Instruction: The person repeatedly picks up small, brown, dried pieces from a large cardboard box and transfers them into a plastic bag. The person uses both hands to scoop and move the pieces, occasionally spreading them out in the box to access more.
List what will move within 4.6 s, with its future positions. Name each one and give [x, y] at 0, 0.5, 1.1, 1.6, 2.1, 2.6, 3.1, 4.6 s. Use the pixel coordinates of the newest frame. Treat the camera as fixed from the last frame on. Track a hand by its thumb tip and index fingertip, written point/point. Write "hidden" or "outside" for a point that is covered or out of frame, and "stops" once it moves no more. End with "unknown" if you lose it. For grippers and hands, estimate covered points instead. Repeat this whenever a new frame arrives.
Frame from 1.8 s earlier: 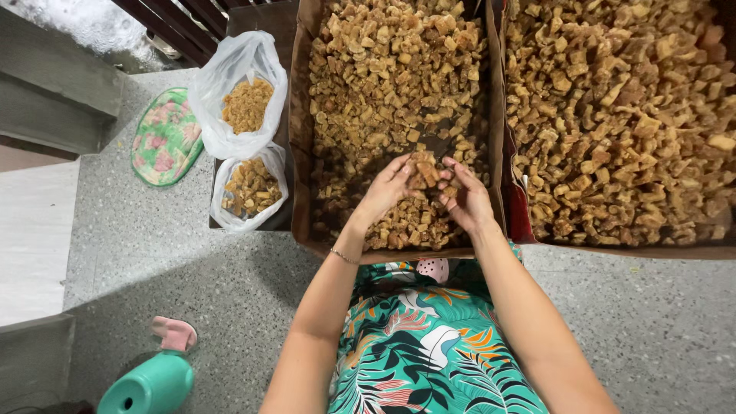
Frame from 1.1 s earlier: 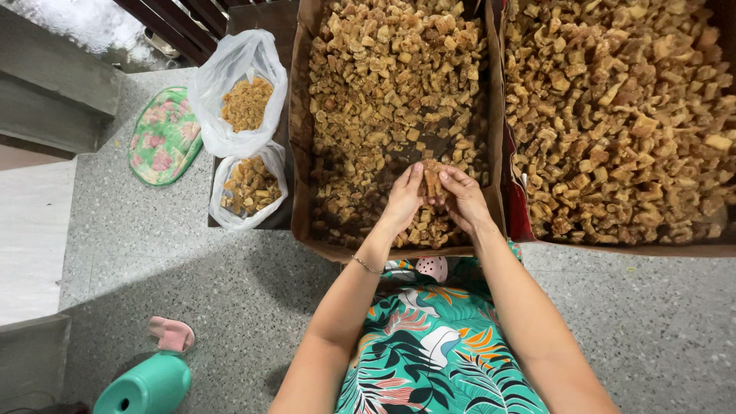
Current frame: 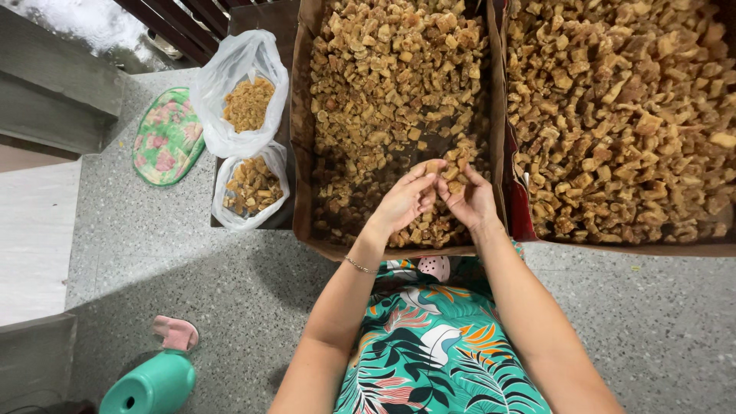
handful of brown dried pieces: [455, 175] [457, 188] [461, 182] [467, 177] [461, 180] [465, 176] [464, 175] [443, 189]
left hand: [430, 176]/[443, 165] [454, 209]/[456, 168] [462, 206]/[449, 189] [435, 189]/[446, 191] [443, 187]/[450, 184] [471, 209]/[466, 191] [455, 198]/[456, 185] [436, 158]/[439, 155]
right hand: [468, 165]/[452, 161] [469, 165]/[453, 166] [475, 164]/[455, 167] [481, 169]/[468, 166] [480, 167]/[471, 157] [481, 165]/[472, 158] [475, 168]/[454, 165] [447, 177]/[441, 179]

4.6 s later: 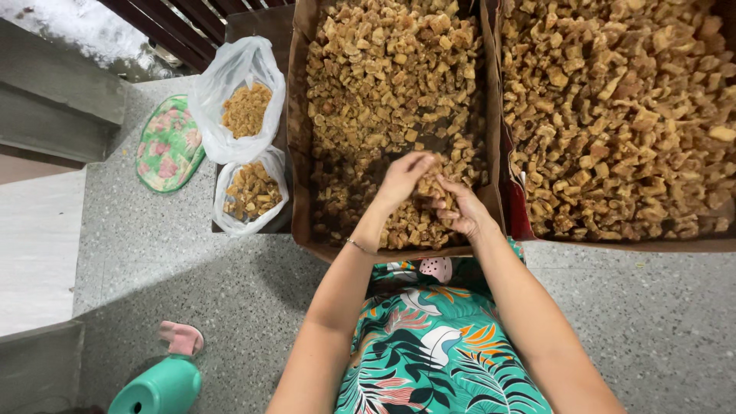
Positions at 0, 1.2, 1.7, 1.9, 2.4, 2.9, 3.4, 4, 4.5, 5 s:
handful of brown dried pieces: [438, 190] [446, 185] [446, 188] [447, 186] [456, 187] [451, 186] [451, 187] [461, 182] hidden hidden
left hand: [430, 159]/[434, 155] [411, 161]/[425, 166] [436, 176]/[442, 167] [430, 173]/[441, 164] [442, 164]/[447, 146] [420, 160]/[442, 157] [444, 182]/[439, 154] [403, 175]/[398, 159] [445, 182]/[441, 143] [456, 194]/[458, 158]
right hand: [443, 177]/[436, 180] [455, 168]/[445, 159] [450, 173]/[442, 167] [455, 172]/[444, 165] [481, 156]/[450, 155] [467, 158]/[445, 162] [456, 162]/[440, 163] [462, 165]/[457, 152] [726, 94]/outside [512, 174]/[517, 162]

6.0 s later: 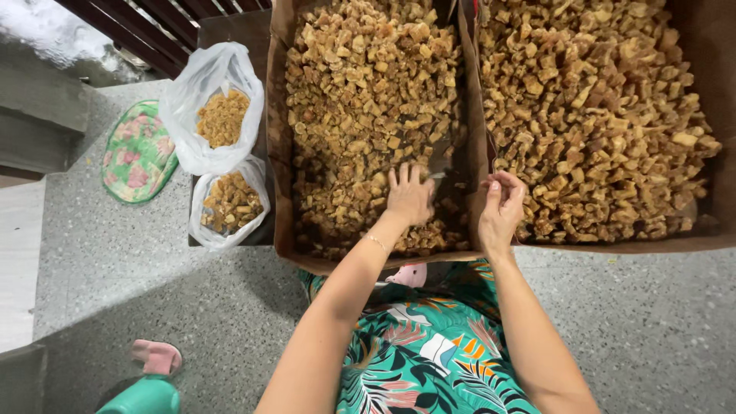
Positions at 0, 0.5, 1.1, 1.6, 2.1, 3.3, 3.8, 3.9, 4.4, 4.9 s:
left hand: [431, 213]/[429, 189] [449, 204]/[460, 190] [449, 243]/[462, 235] [390, 183]/[389, 167] [386, 201]/[385, 187] [410, 155]/[422, 147] [434, 173]/[431, 157] [433, 180]/[428, 165] [412, 164]/[418, 157] [419, 173]/[421, 160]
right hand: [496, 182]/[501, 173] [493, 186]/[501, 178] [476, 187]/[477, 179] [452, 161]/[452, 156] [436, 171]/[429, 167] [459, 159]/[424, 160] [458, 155]/[426, 159] [458, 157]/[425, 161] [441, 167]/[425, 162] [430, 172]/[422, 163]

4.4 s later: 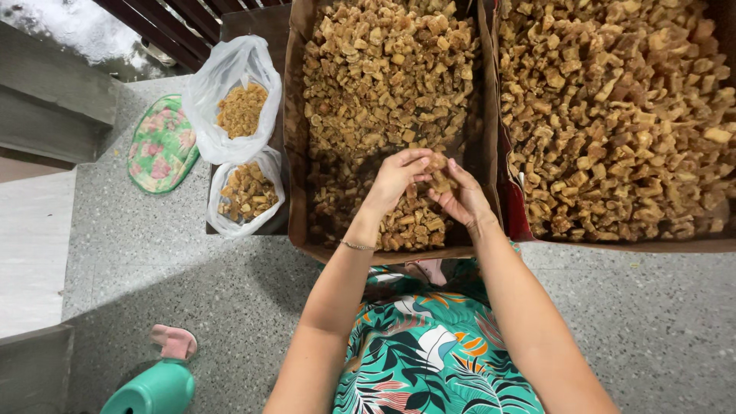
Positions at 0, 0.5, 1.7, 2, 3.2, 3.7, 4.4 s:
handful of brown dried pieces: [440, 175] [438, 184] [447, 174] [451, 180] [438, 191] [449, 187] [461, 180]
left hand: [424, 159]/[431, 152] [431, 168]/[433, 155] [451, 185]/[451, 169] [447, 176]/[453, 162] [424, 181]/[423, 162] [416, 162]/[422, 153] [415, 201]/[429, 185]
right hand: [453, 162]/[437, 157] [442, 167]/[434, 158] [491, 152]/[446, 148] [493, 152]/[446, 145] [435, 171]/[432, 171] [451, 166]/[443, 161] [479, 155]/[465, 153]

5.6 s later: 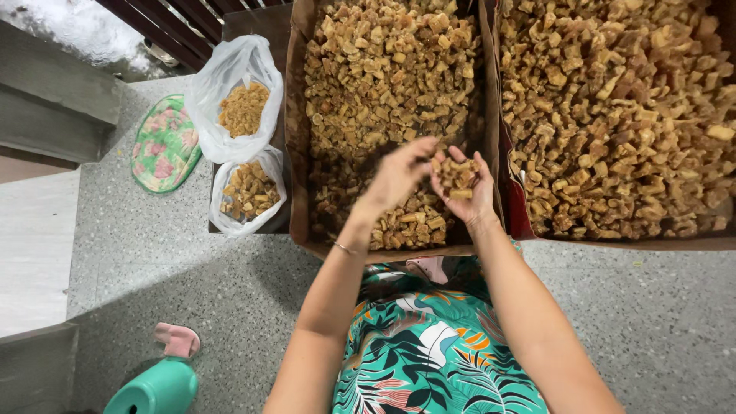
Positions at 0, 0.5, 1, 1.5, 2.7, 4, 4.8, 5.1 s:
left hand: [425, 164]/[438, 144] [412, 188]/[416, 159] [404, 178]/[407, 169] [440, 160]/[447, 151] [451, 181]/[478, 152] [418, 149]/[420, 135] [423, 172]/[419, 147] [443, 179]/[456, 139]
right hand: [479, 152]/[450, 150] [483, 151]/[463, 151] [480, 151]/[458, 153] [476, 153]/[450, 146] [472, 156]/[447, 151] [470, 157]/[449, 159] [683, 126]/[707, 115] [490, 164]/[495, 157]

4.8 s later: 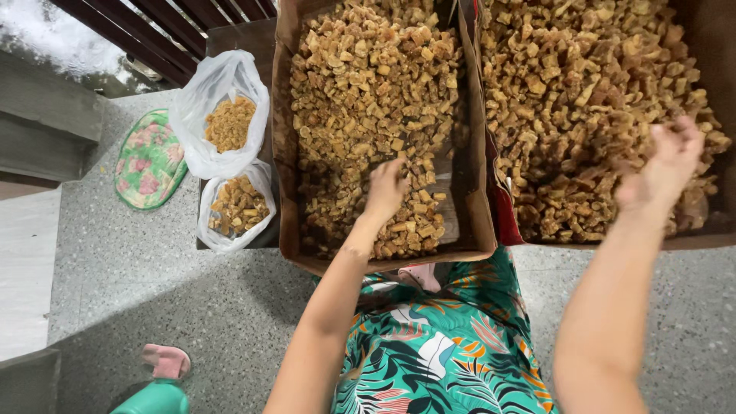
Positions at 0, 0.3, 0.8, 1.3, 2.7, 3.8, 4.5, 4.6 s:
handful of brown dried pieces: hidden hidden hidden [426, 188] [422, 195] [442, 184] stops
left hand: [410, 181]/[405, 156] [430, 187]/[441, 148] [409, 176]/[411, 166] [427, 162]/[423, 152] [416, 170]/[416, 167] [396, 177]/[396, 166] [385, 200]/[389, 196] [392, 191]/[396, 184]
right hand: [653, 129]/[675, 118] [474, 171]/[478, 165] [463, 167]/[450, 166] [455, 164]/[424, 162] [428, 176]/[419, 174] [463, 163]/[445, 159] [464, 165]/[444, 158] [463, 165]/[440, 156]

